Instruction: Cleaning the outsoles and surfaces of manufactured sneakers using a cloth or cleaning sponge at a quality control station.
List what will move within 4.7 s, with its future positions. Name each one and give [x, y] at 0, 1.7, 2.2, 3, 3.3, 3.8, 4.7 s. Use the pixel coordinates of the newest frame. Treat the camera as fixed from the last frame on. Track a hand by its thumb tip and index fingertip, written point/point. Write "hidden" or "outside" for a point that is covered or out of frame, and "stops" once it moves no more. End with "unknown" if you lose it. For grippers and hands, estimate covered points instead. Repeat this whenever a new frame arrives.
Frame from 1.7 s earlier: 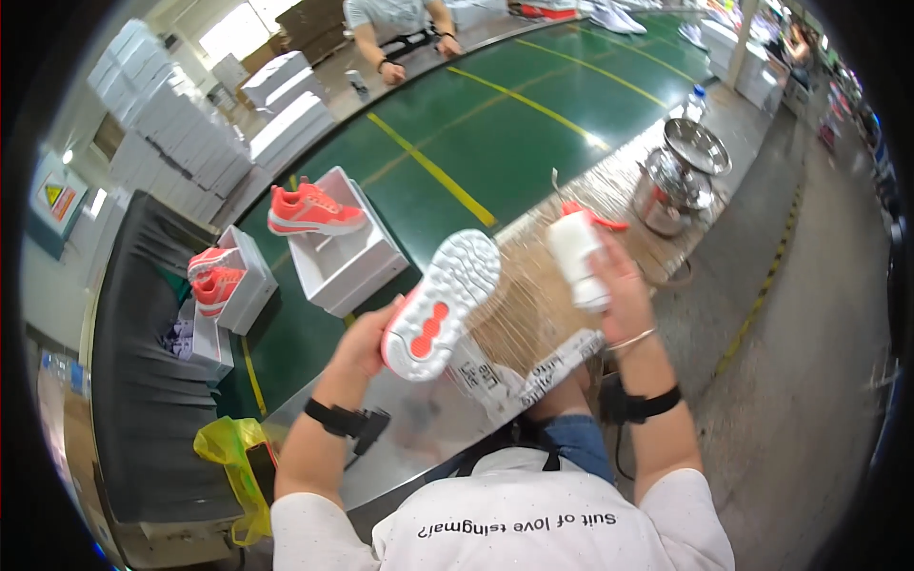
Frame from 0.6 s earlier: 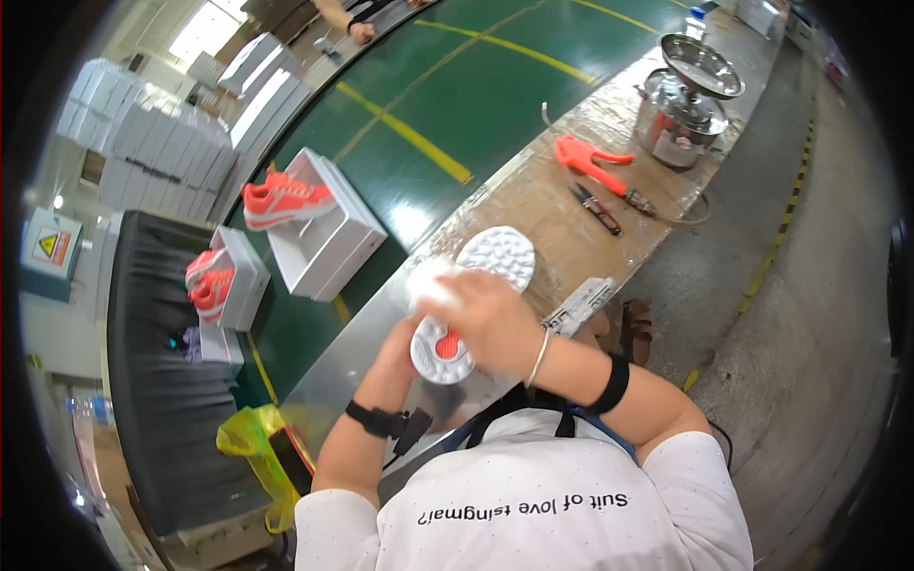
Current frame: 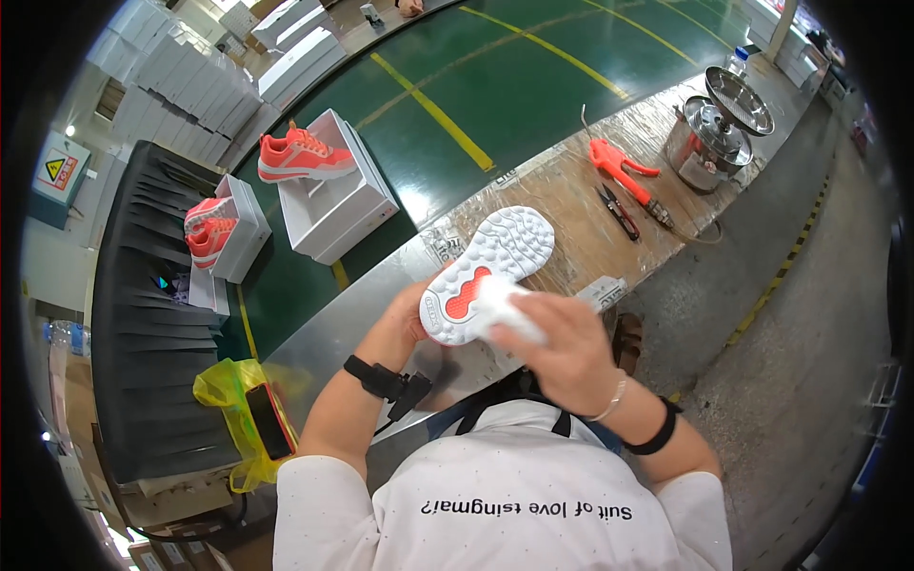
coral sneaker with white sole: [487, 276] [233, 257] stops
coral sneaker with white sole: [304, 157] [296, 171] [259, 155] [507, 271] [509, 277] [499, 258] [459, 256]
white cleaning cloth: [500, 307] [563, 246] [559, 240] [551, 214] [464, 258] [513, 260] [534, 331]
left hand: [454, 264]/[483, 275] [289, 182]/[283, 165] [255, 158]/[250, 134] [464, 263]/[475, 261] [456, 273]/[465, 272] [459, 266]/[482, 263] [451, 229]/[454, 226]
right hand: [525, 356]/[496, 339] [575, 276]/[570, 247] [571, 269]/[564, 241] [559, 242]/[550, 217] [484, 290]/[458, 264] [531, 296]/[510, 272] [569, 352]/[541, 339]

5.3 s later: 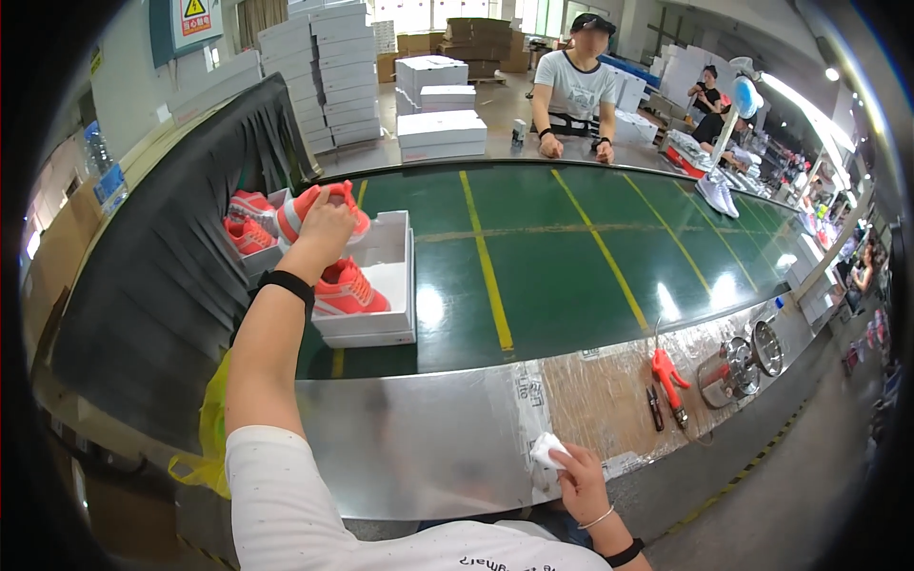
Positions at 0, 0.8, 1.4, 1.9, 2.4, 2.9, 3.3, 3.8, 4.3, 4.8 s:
coral sneaker with white sole: [323, 214] [371, 245] [350, 229] stops
white cleaning cloth: [547, 451] [544, 440] [636, 385] [625, 390] [628, 389] stops
left hand: [341, 229]/[346, 228] [344, 277]/[350, 261] [430, 317]/[431, 297] [568, 525]/[570, 521] [462, 379]/[467, 373] [407, 285]/[406, 288] [579, 478]/[592, 456] [551, 520]/[560, 509] [555, 521]/[563, 512] [548, 519]/[560, 509]
right hand: [566, 474]/[556, 454] [547, 467]/[538, 447] [613, 409]/[626, 386] [601, 414]/[618, 389] [610, 413]/[630, 385] [614, 419]/[631, 392] [614, 417]/[632, 390] [607, 416]/[625, 390] stops

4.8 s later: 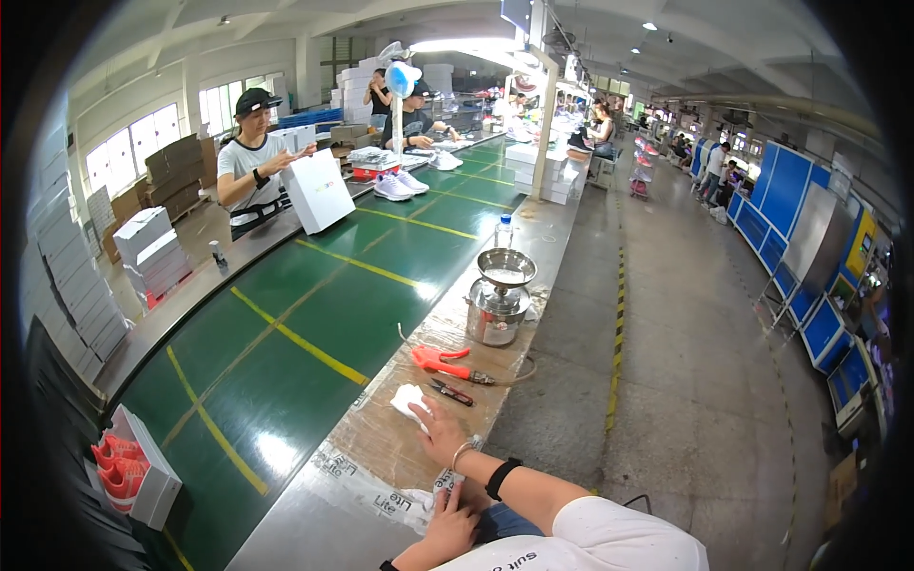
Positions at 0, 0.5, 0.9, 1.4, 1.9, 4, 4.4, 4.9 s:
left hand: [477, 534]/[475, 519] [481, 536]/[474, 519] [485, 538]/[474, 520] [491, 538]/[496, 520] [480, 540]/[486, 533] [476, 544]/[478, 535] stops

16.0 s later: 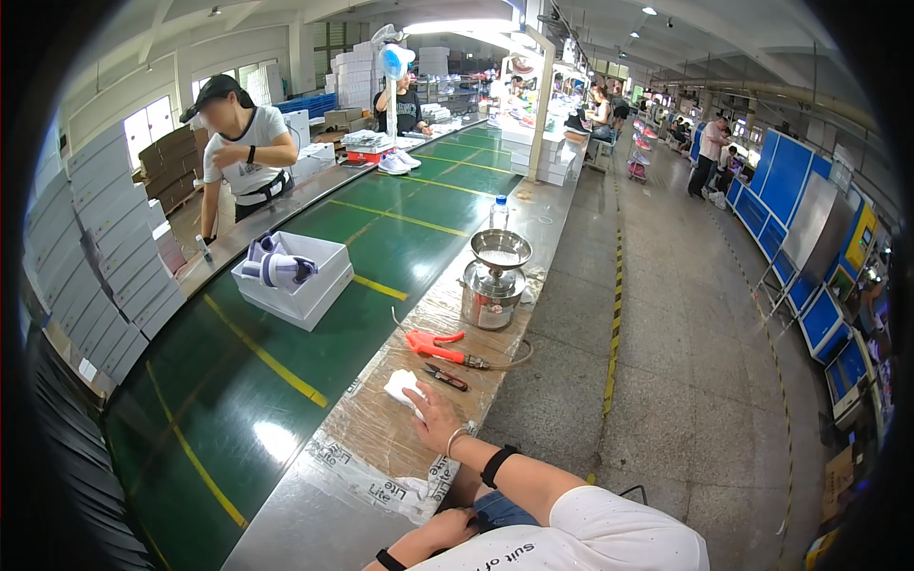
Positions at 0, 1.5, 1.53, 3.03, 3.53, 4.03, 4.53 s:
lavender sneaker with white sole: [280, 271] [280, 271] [280, 271] [280, 271] [280, 271] [280, 271] [252, 300]
left hand: [477, 529]/[473, 520] [476, 529]/[473, 520] [476, 529]/[473, 520] [480, 526]/[473, 516] [479, 512]/[481, 497] [280, 346]/[286, 312] [251, 287]/[239, 283]

